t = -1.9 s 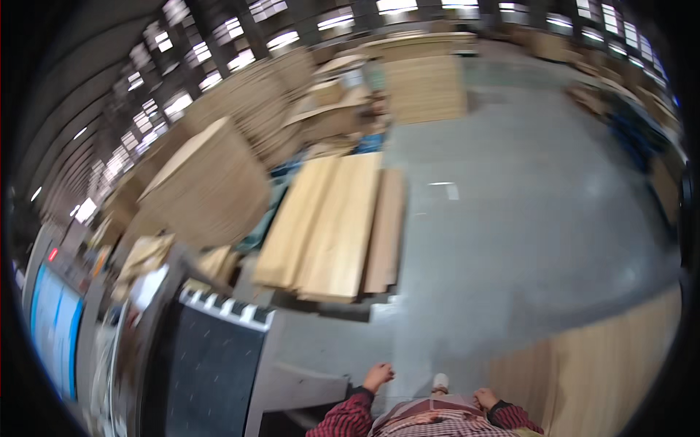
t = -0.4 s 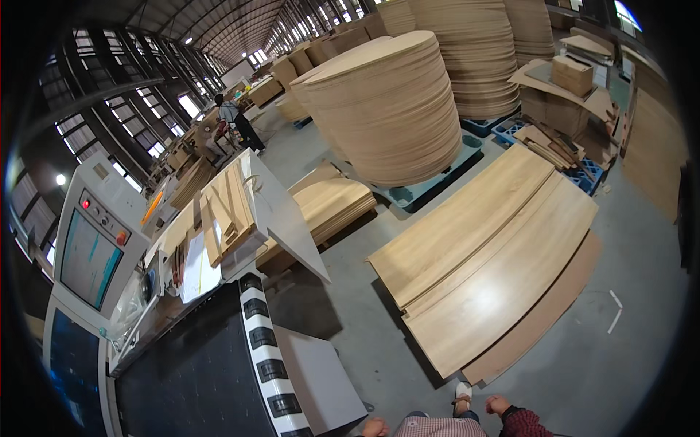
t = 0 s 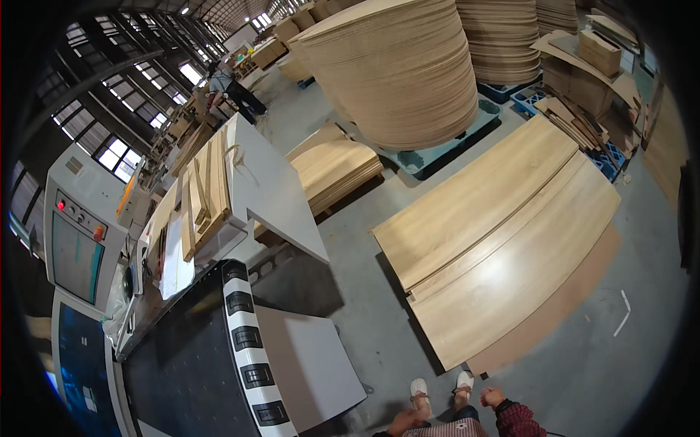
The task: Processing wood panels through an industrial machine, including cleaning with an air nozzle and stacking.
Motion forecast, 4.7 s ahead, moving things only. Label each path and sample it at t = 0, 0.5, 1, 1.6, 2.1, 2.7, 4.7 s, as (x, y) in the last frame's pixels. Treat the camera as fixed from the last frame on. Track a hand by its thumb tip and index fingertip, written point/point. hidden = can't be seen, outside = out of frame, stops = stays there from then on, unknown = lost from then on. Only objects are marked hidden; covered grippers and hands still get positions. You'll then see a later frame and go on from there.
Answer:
light wood panel: (523, 259) (523, 259) (523, 259) (508, 274) (508, 279) (473, 305) (276, 394)
left hand: (417, 413)/(418, 414) (388, 411)/(391, 405) (429, 415)/(433, 416) (415, 406)/(416, 407) (431, 381)/(431, 379) (392, 419)/(401, 418) outside
right hand: (483, 390)/(480, 394) (487, 379)/(485, 384) (483, 377)/(481, 381) (475, 352)/(470, 356) (474, 368)/(465, 370) (445, 398)/(432, 405) outside

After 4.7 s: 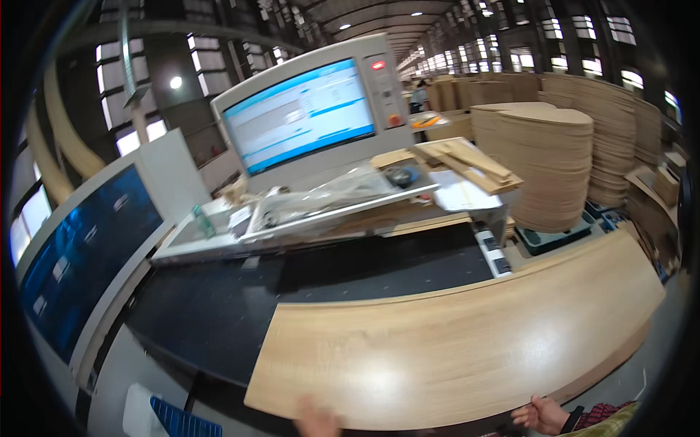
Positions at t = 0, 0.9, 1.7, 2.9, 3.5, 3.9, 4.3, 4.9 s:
light wood panel: (470, 344) (274, 341) (183, 314) (177, 278) (171, 272) stops
left hand: (336, 415)/(326, 402) (229, 369)/(228, 360) (189, 358)/(189, 348) (179, 307)/(178, 300) stops
right hand: (536, 394)/(522, 406) (298, 407)/(297, 410) (214, 366)/(211, 354) (205, 311)/(204, 302) (197, 305)/(196, 299) (197, 308)/(196, 300) (199, 309)/(199, 297) (202, 310)/(203, 298)

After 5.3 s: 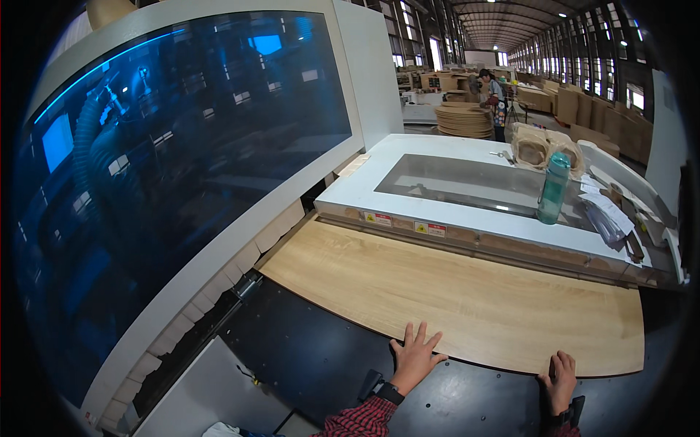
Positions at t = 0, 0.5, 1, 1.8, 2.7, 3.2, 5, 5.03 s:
light wood panel: (459, 304) (462, 302) (474, 307) hidden hidden hidden hidden hidden

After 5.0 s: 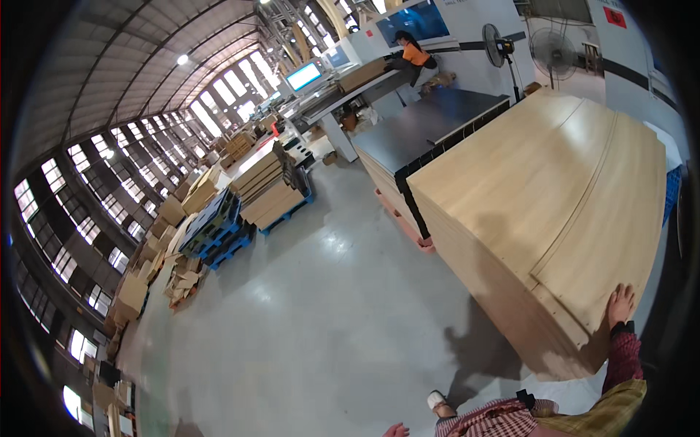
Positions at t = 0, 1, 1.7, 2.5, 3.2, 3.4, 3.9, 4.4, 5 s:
drilled, grooved wood panel: (616, 210) (612, 221) (593, 214) (578, 199) (504, 220) (475, 237) (418, 240) (415, 227) (411, 199)
left hand: (401, 427)/(401, 423) (411, 274)/(413, 275) (429, 217)/(434, 220) (485, 213)/(481, 213) (421, 237)/(418, 243) (421, 235)/(417, 238) (403, 242)/(405, 250) (363, 251)/(361, 259) (374, 230)/(374, 237)
right hand: (614, 297)/(622, 287) (606, 326)/(615, 323) (541, 297)/(547, 297) (476, 282)/(478, 282) (394, 277)/(401, 279) (359, 291)/(365, 294) (293, 295)/(298, 304) (266, 299)/(270, 306) (284, 301)/(290, 304)

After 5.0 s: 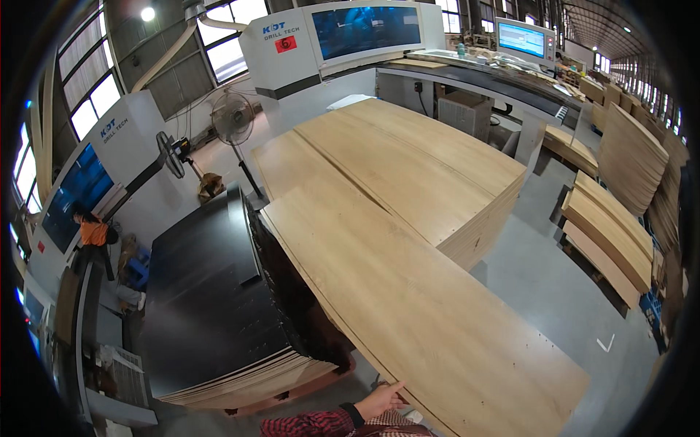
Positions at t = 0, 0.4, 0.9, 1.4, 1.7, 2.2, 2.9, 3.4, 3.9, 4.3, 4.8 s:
drilled, grooved wood panel: (399, 300) (383, 293) (369, 272) (346, 261) (338, 252) (325, 238) (324, 232) (318, 227) (289, 199) stops
left hand: (404, 383)/(407, 388) (355, 348)/(337, 336) (323, 304)/(306, 295) (313, 288)/(297, 280) (312, 276)/(298, 268) (300, 263)/(299, 258) (299, 262)/(301, 264) (329, 251)/(317, 245) (512, 251)/(512, 254) (544, 235)/(542, 239) (564, 185)/(563, 191)
right hand: outside (521, 427)/(510, 429) (471, 408)/(458, 407) (415, 387)/(408, 397) (397, 358)/(397, 375) (371, 322)/(373, 341) (358, 301)/(363, 321) (406, 305)/(405, 319) (532, 281)/(525, 290) (554, 288)/(547, 294) (546, 316)/(544, 322)

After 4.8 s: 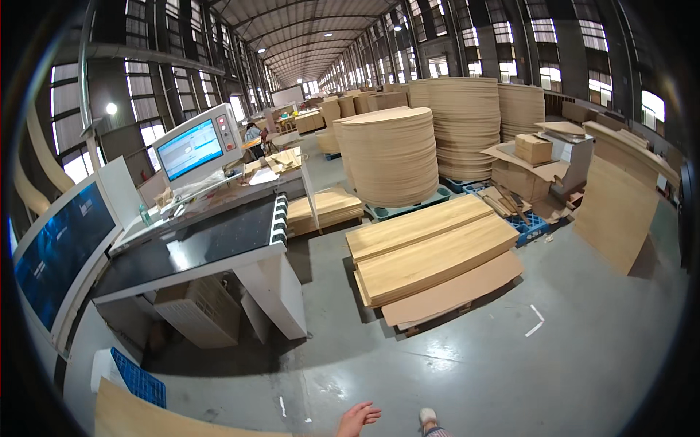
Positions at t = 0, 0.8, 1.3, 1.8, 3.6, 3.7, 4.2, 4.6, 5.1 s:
left hand: (367, 408)/(372, 403) (277, 369)/(282, 367) (202, 352)/(206, 352) (211, 407)/(215, 406) (129, 377)/(134, 380) (131, 378)/(136, 380) (117, 366)/(122, 371) (98, 342)/(100, 345) (118, 357)/(116, 359)
right hand: outside (327, 330)/(331, 336) (276, 335)/(281, 338) (179, 337)/(184, 341) unknown

